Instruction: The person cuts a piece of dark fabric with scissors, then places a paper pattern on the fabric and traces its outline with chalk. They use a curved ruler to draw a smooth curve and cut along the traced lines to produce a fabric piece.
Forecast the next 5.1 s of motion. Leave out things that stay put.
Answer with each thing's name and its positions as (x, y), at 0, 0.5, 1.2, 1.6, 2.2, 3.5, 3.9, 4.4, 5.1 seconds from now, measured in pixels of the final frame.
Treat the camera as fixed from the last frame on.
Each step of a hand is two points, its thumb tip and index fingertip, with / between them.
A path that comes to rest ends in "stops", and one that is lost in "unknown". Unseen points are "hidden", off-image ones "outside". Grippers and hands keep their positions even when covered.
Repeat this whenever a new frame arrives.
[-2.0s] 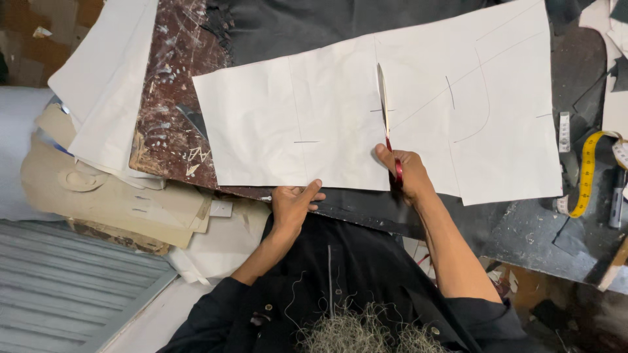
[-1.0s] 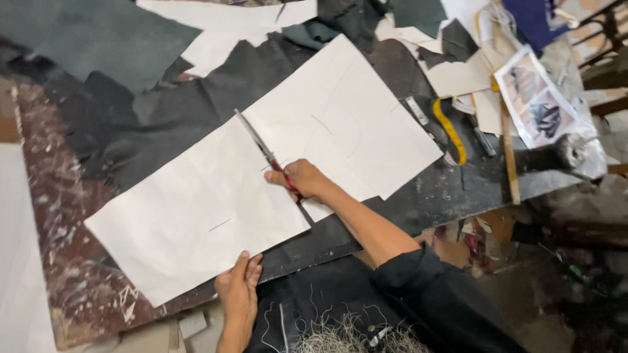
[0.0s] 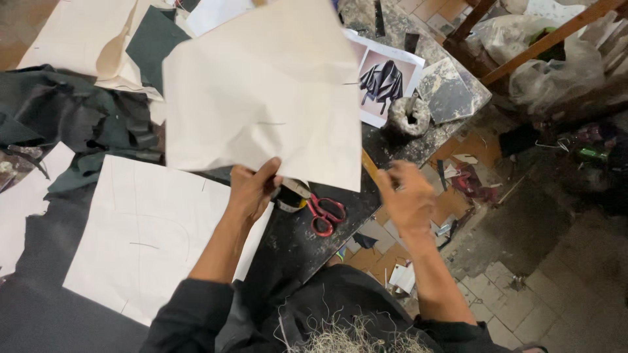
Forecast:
white paper pattern with drawn curve: (152, 240) (152, 240) (152, 240) (152, 240) (141, 247) (105, 288) (105, 288) (105, 288) (92, 313)
white paper piece with short dash mark: (265, 93) (360, 30) (345, 19) (316, 75) stops
flat grey stone weight: (444, 90) (454, 66) (429, 33) hidden hidden hidden hidden hidden hidden
grey marker with black cap: (308, 131) (308, 131) (308, 131) (308, 131) (308, 131) (270, 291) (263, 291) (187, 346) (219, 332)
left hand: (276, 160)/(270, 162) (341, 85)/(332, 82) (336, 74)/(314, 68) (50, 227)/(42, 225) (36, 327)/outside outside outside outside outside
right hand: (380, 179)/(393, 174) (438, 101)/(476, 57) (427, 74)/(463, 10) (324, 109)/(326, 69) (277, 283)/(265, 279) outside/(218, 343) outside outside (191, 350)/(190, 345)

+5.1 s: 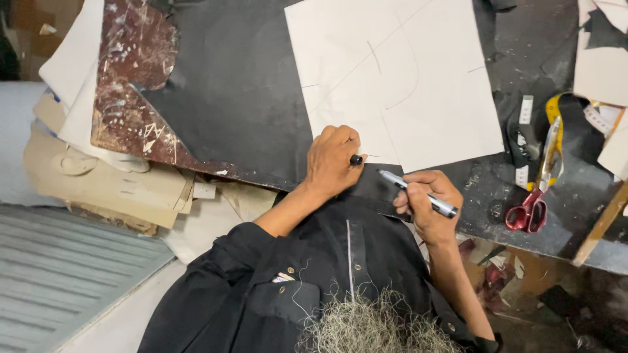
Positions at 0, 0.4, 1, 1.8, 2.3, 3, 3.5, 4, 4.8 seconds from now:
white paper pattern with drawn curve: (392, 78) (410, 76) (406, 76) (387, 59) (367, 75) (370, 85) (388, 81) (436, 99) (379, 76)
grey marker with black cap: (417, 193) (424, 202) (623, 187) (619, 161) stops
large black leather sheet: (245, 88) (245, 88) (245, 88) (245, 88) (245, 88) (242, 61) (252, 46) (286, 12) (251, 21)
left hand: (362, 158)/(355, 153) (398, 184)/(400, 178) (330, 106)/(318, 91) (315, 111)/(286, 79) (274, 78)/(259, 60) (196, 33)/(178, 32) (191, 5)/outside (273, 73)/(287, 33) (204, 72)/(172, 40)
right hand: (415, 184)/(411, 179) (420, 191)/(417, 190) (627, 202)/outside (465, 136)/(489, 111) (410, 175)/(427, 164) (413, 176)/(426, 176) (422, 181)/(435, 181) (462, 188)/(469, 188) (408, 177)/(414, 172)

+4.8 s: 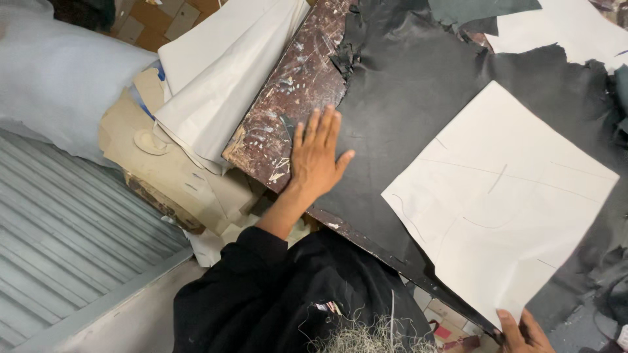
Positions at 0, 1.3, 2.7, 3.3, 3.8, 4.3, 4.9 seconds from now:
white paper pattern with drawn curve: (500, 196) (426, 172) (422, 165) (432, 174) (471, 160) stops
large black leather sheet: (412, 113) (522, 226) (522, 226) (522, 226) (522, 226) (522, 226) (546, 224)
crumpled dark green leather scrap: (621, 119) (621, 119) (621, 119) outside hidden hidden hidden
left hand: (355, 150)/(338, 111) (409, 187)/(425, 150) (450, 211)/(466, 169) (459, 224)/(471, 180) (463, 186)/(457, 167) (461, 190)/(458, 169) (466, 191)/(465, 166)
right hand: (503, 309)/(507, 302) (435, 272)/(471, 262) outside outside (568, 117)/(578, 102) unknown

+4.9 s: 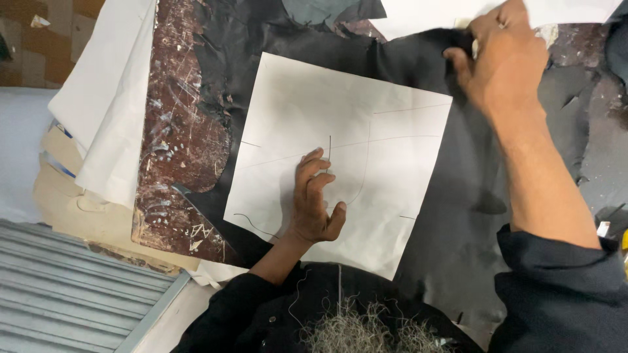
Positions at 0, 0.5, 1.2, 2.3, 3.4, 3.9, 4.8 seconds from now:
white paper pattern with drawn curve: (339, 162) (333, 162) (320, 181) (313, 191) (345, 167) (336, 156) (334, 142)
large black leather sheet: (461, 176) (461, 180) (464, 181) (464, 181) (464, 181) (471, 179) (472, 157)
left hand: (341, 198)/(332, 176) (339, 198)/(332, 176) (330, 205)/(324, 185) (287, 239)/(279, 225) (263, 208)/(258, 198) (238, 176)/(211, 152) (240, 168)/(222, 157)
right hand: (449, 58)/(475, 41) (453, 62)/(463, 36) (405, 182)/(428, 155) (399, 177)/(404, 157) (360, 229)/(377, 198) (356, 224)/(372, 191) (355, 217)/(376, 181)

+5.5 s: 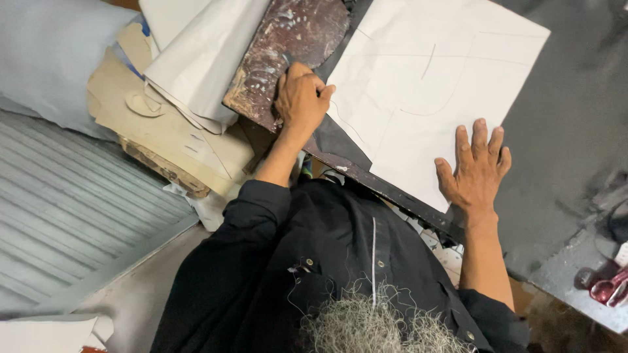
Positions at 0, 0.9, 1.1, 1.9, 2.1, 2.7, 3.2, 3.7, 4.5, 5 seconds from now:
red-handled scissors: (613, 284) (613, 284) (613, 284) (613, 284) (613, 284) (609, 263) (602, 296) stops
white paper pattern with drawn curve: (434, 88) (424, 82) (430, 78) (435, 72) (435, 81) (428, 83) (425, 100) (432, 111) (447, 99) (434, 104)
large black leather sheet: (549, 137) (537, 158) stops
left hand: (331, 91)/(320, 97) (391, 101)/(397, 84) (423, 91)/(438, 57) (428, 112)/(433, 80) (427, 114)/(434, 83) (412, 119)/(415, 93) (411, 131)/(417, 102) (423, 134)/(431, 103) (428, 145)/(438, 112) (428, 143)/(432, 113)
right hand: (439, 159)/(462, 128) (432, 159)/(455, 127) (436, 156)/(459, 126) (432, 160)/(460, 127) (459, 169)/(497, 138) (601, 280)/outside (618, 245)/outside (600, 189)/outside outside unknown

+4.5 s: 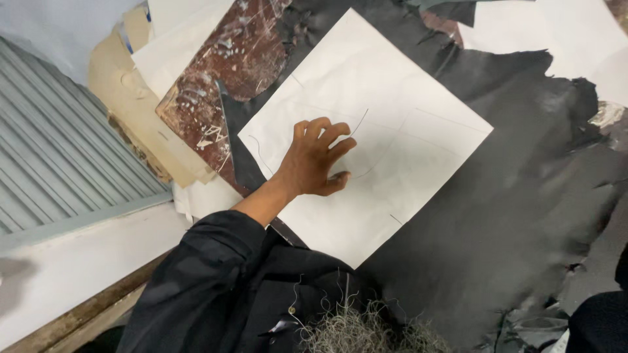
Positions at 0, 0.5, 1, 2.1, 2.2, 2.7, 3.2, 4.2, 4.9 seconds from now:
white paper pattern with drawn curve: (363, 135) (352, 138) (351, 143) (336, 135) (339, 133) (331, 142) (336, 148) (325, 139) (311, 138)
cream tailor's chalk: hidden hidden hidden (353, 257) (353, 258) (370, 237) (367, 237) (373, 241) (428, 150)
left hand: (342, 176)/(351, 146) (343, 174)/(347, 146) (338, 178)/(341, 148) (326, 168)/(342, 129) (326, 167)/(344, 129) (321, 170)/(339, 132) (323, 173)/(342, 136) (328, 169)/(343, 133) (327, 175)/(390, 138)

